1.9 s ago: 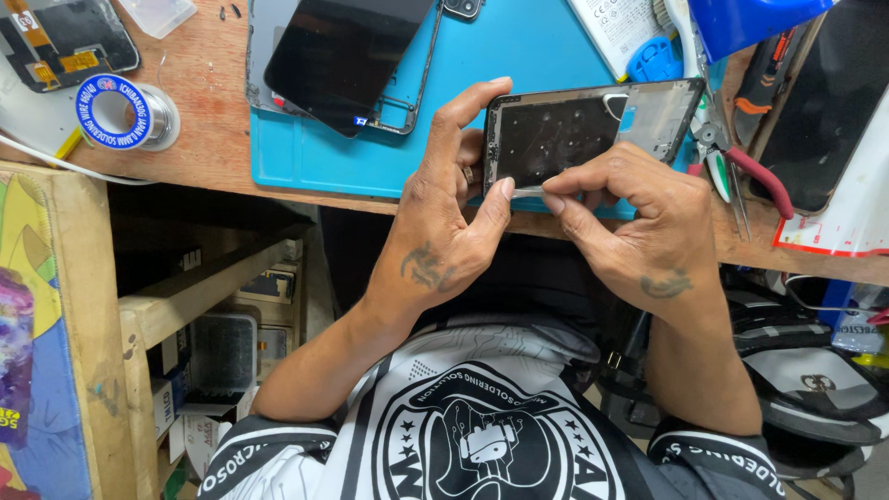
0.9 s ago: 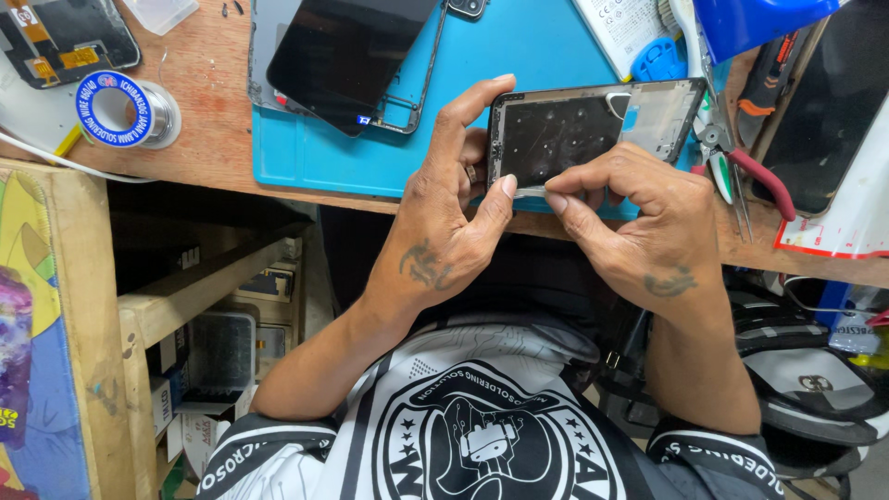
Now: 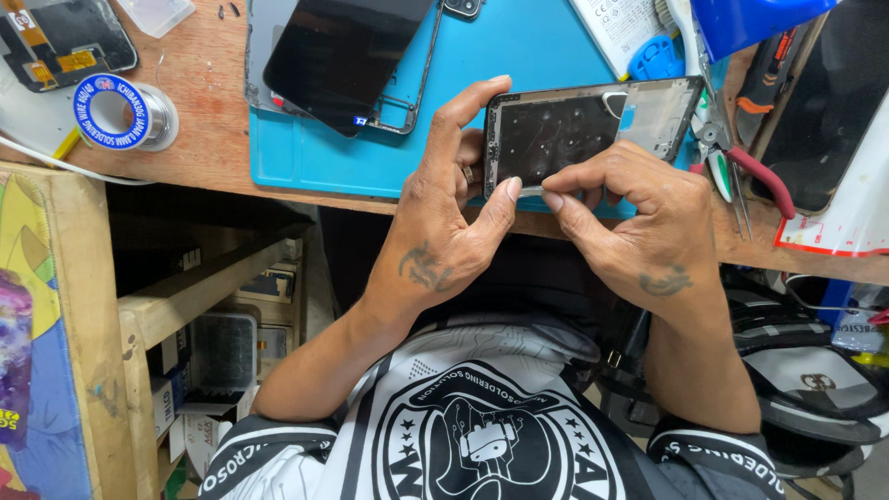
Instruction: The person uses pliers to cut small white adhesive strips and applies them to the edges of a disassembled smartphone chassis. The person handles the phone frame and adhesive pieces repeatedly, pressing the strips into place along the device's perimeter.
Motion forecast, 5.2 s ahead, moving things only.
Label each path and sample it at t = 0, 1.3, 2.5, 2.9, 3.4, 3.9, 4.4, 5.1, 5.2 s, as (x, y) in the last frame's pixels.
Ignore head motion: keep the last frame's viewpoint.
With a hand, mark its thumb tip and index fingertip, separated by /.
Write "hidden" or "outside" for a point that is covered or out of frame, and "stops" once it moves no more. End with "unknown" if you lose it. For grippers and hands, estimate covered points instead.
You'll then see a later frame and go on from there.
thin white adhesive strip backing: (532, 190) (534, 190) (539, 192) (538, 191) (540, 191) (548, 186) (549, 187) (616, 182) (654, 164)
left hand: (518, 189)/(496, 79) (515, 197)/(491, 84) (520, 194)/(496, 86) (523, 192)/(497, 84) (530, 192)/(499, 90) (536, 193)/(494, 97) (535, 189)/(496, 98) (532, 187)/(493, 97) (530, 188)/(495, 89)
right hand: (553, 194)/(556, 181) (551, 196)/(554, 180) (550, 192)/(564, 179) (551, 190)/(565, 176) (549, 191)/(559, 178) (548, 192)/(563, 173) (552, 194)/(565, 168) (634, 192)/(646, 175) (665, 172)/(673, 158)

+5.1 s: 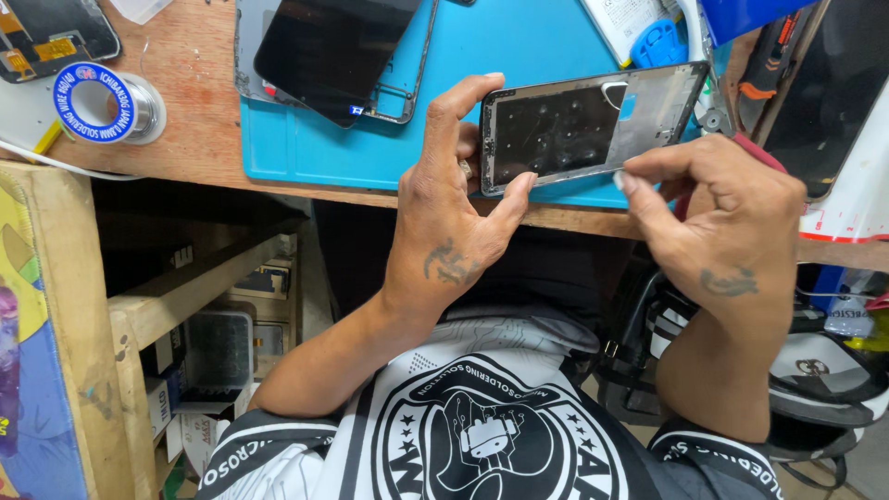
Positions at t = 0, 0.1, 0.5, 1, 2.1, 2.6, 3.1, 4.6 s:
smartphone chassis frame: (588, 129) (585, 129) (587, 129) (589, 130) (597, 123) (578, 123) (583, 126) (563, 143)
thin white adhesive strip backing: (615, 172) (653, 153) hidden hidden hidden hidden (679, 166) (679, 166)
left hand: (531, 178)/(491, 86) (529, 179)/(492, 78) (508, 161)/(487, 72) (502, 158)/(488, 83) (496, 145)/(493, 70) (470, 178)/(483, 68) (499, 208)/(482, 60) (486, 201)/(468, 75)
right hand: (632, 181)/(645, 164) (664, 161)/(672, 147) (558, 176)/(615, 147) (541, 182)/(618, 138) (538, 177)/(606, 125) (562, 199)/(626, 106) (507, 216)/(512, 158) (608, 196)/(649, 170)

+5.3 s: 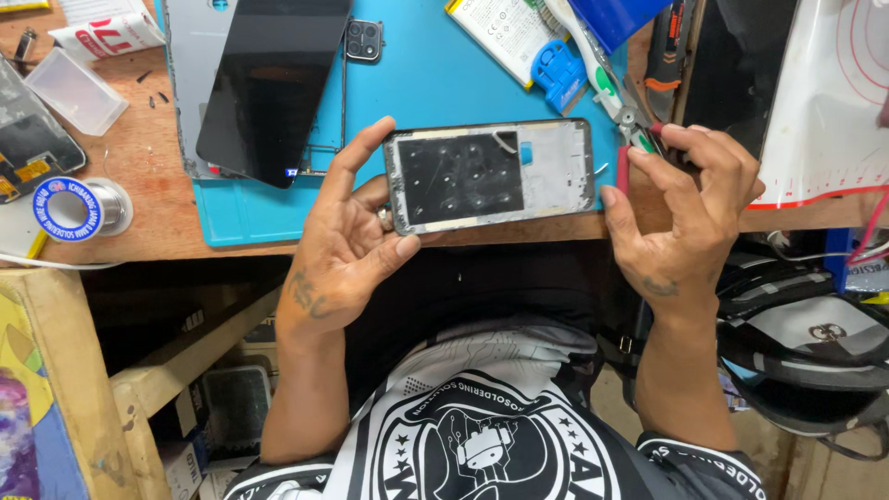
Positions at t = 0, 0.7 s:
smartphone chassis frame: (490, 174) (477, 208)
left hand: (418, 236)/(384, 123) (401, 267)/(382, 151)
right hand: (601, 186)/(632, 156) (492, 266)/(510, 159)

